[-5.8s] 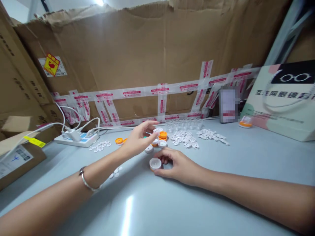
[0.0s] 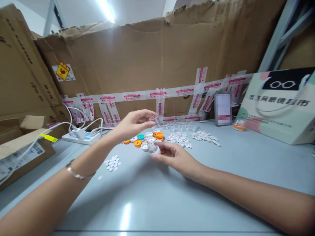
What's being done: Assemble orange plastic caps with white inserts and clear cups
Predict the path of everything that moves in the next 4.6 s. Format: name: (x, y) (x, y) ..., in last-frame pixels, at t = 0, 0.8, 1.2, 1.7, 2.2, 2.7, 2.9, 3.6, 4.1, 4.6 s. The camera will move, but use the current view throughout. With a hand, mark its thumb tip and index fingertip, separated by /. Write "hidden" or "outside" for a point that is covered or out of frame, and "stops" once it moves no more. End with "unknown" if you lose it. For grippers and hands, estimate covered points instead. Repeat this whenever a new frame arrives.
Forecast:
white basket holder with orange cap: (154, 150) (150, 156) (144, 188) hidden hidden hidden hidden hidden hidden hidden
clear plastic cup: (158, 121) (146, 148) (135, 176) hidden hidden hidden hidden hidden hidden hidden
left hand: (157, 124)/(159, 118) (149, 150)/(151, 141) (142, 175)/(142, 156) unknown
right hand: (152, 158)/(149, 149) (148, 163)/(148, 150) (139, 198)/(139, 176) unknown

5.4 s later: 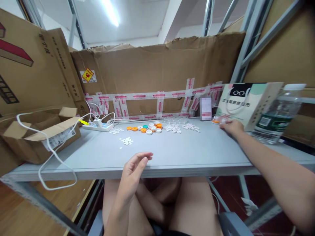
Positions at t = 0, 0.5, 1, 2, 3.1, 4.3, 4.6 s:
orange plastic cap: hidden hidden hidden hidden (153, 164) (159, 167) (157, 157)
white stem insert: hidden hidden hidden (157, 151) (164, 172) (161, 168) (159, 157)
left hand: (147, 156)/(151, 154) (123, 134)/(124, 133) (119, 130)/(118, 127) (161, 147)/(159, 151) (149, 173)/(150, 170) (160, 173)/(163, 163) (158, 162)/(160, 152)
right hand: (222, 114)/(224, 111) (218, 123)/(227, 124) (213, 131)/(224, 122) (158, 152)/(159, 149) (163, 177)/(162, 166) (162, 167)/(159, 164) (157, 155)/(156, 155)

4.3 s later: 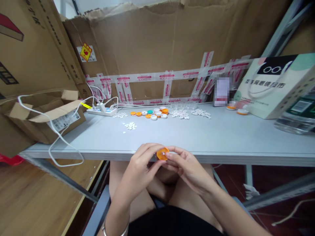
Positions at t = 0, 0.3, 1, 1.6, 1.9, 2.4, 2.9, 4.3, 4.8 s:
orange plastic cap: (162, 153) (160, 143) (165, 132) stops
white stem insert: (164, 154) (162, 143) hidden hidden hidden hidden hidden hidden hidden
small white gear: hidden hidden hidden hidden hidden (120, 118) (163, 127) (166, 130) (166, 132)
left hand: (163, 159)/(167, 149) (161, 148)/(163, 138) (114, 120)/(117, 120) (118, 121)/(119, 123) (119, 121)/(120, 124) (119, 120)/(119, 120) (164, 127)/(163, 128) stops
right hand: (165, 153)/(162, 150) (161, 140)/(159, 141) (163, 131)/(165, 128) (164, 134)/(164, 128) (163, 134)/(164, 128) (164, 134)/(164, 128) (165, 134)/(164, 129) stops

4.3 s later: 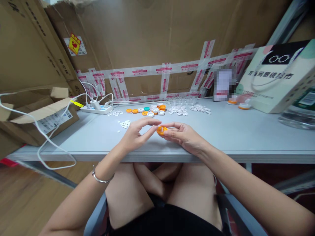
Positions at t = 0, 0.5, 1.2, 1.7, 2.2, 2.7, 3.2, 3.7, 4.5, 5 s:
left hand: (157, 128)/(162, 125) (160, 127)/(161, 127) (161, 130)/(160, 128) (163, 131)/(161, 130) (164, 130)/(162, 131) (162, 129)/(161, 127) (164, 131)/(161, 127) (162, 129)/(160, 127) (118, 131)/(120, 133) (142, 133)/(145, 132)
right hand: (164, 133)/(162, 127) (163, 135)/(162, 129) (161, 137)/(162, 129) (160, 137)/(161, 131) (162, 131)/(163, 129) (162, 130)/(164, 128) (161, 132)/(165, 129) (160, 136)/(162, 130) (160, 136)/(161, 129) (160, 140)/(160, 131)

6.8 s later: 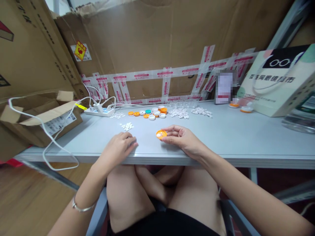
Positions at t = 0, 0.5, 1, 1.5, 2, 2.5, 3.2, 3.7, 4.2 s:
orange plastic cap: (161, 134) (160, 135) (158, 140) (159, 143) (158, 143) (160, 133) (162, 137) (161, 135) (163, 132)
small white disc: (159, 136) (158, 136) (157, 142) (157, 145) (157, 145) (159, 135) hidden hidden (161, 133)
left hand: (136, 143)/(137, 143) (134, 158)/(140, 157) (154, 137)/(158, 137) (158, 140)/(161, 142) (154, 138)/(161, 143) (160, 132)/(161, 131) (162, 137)/(162, 136) (162, 136)/(161, 135) (153, 121)/(155, 118)
right hand: (161, 140)/(162, 132) (160, 139)/(161, 132) (161, 145)/(155, 135) (161, 147)/(158, 137) (161, 147)/(158, 139) (162, 137)/(162, 130) (161, 136)/(167, 135) (161, 142)/(165, 134) (163, 136)/(164, 130)

